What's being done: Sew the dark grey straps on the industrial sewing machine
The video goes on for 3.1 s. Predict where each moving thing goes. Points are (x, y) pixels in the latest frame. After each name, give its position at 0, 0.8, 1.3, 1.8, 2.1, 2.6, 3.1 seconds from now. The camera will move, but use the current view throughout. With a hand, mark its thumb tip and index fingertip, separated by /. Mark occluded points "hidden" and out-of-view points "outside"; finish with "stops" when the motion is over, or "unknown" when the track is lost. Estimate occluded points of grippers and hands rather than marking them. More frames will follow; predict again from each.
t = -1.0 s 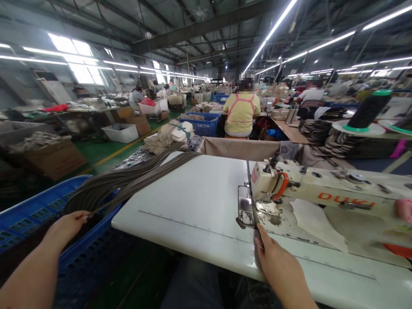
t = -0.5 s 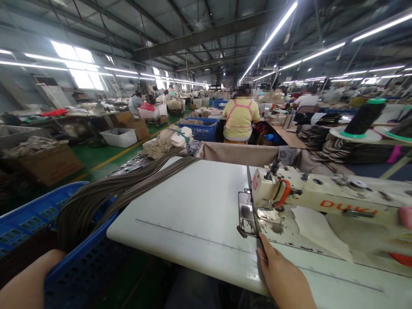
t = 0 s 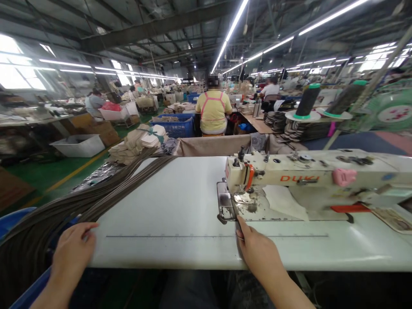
dark grey strap: (235, 210) (232, 237) (207, 232) (207, 231) (200, 223) (211, 222) (220, 226)
small thread snips: hidden (245, 264) (234, 295) (274, 249) (280, 233) (271, 223) (271, 225)
left hand: (90, 230)/(96, 225) (233, 228)/(233, 225) (211, 220)/(214, 224) (215, 214)/(212, 209) (202, 208)/(198, 202) (213, 224)/(214, 212) (225, 259)/(232, 239)
right hand: (243, 232)/(239, 218) (234, 276)/(229, 272) (245, 299)/(226, 288) (262, 242)/(256, 241) (275, 231)/(270, 220) (266, 222)/(266, 211) (270, 223)/(268, 215)

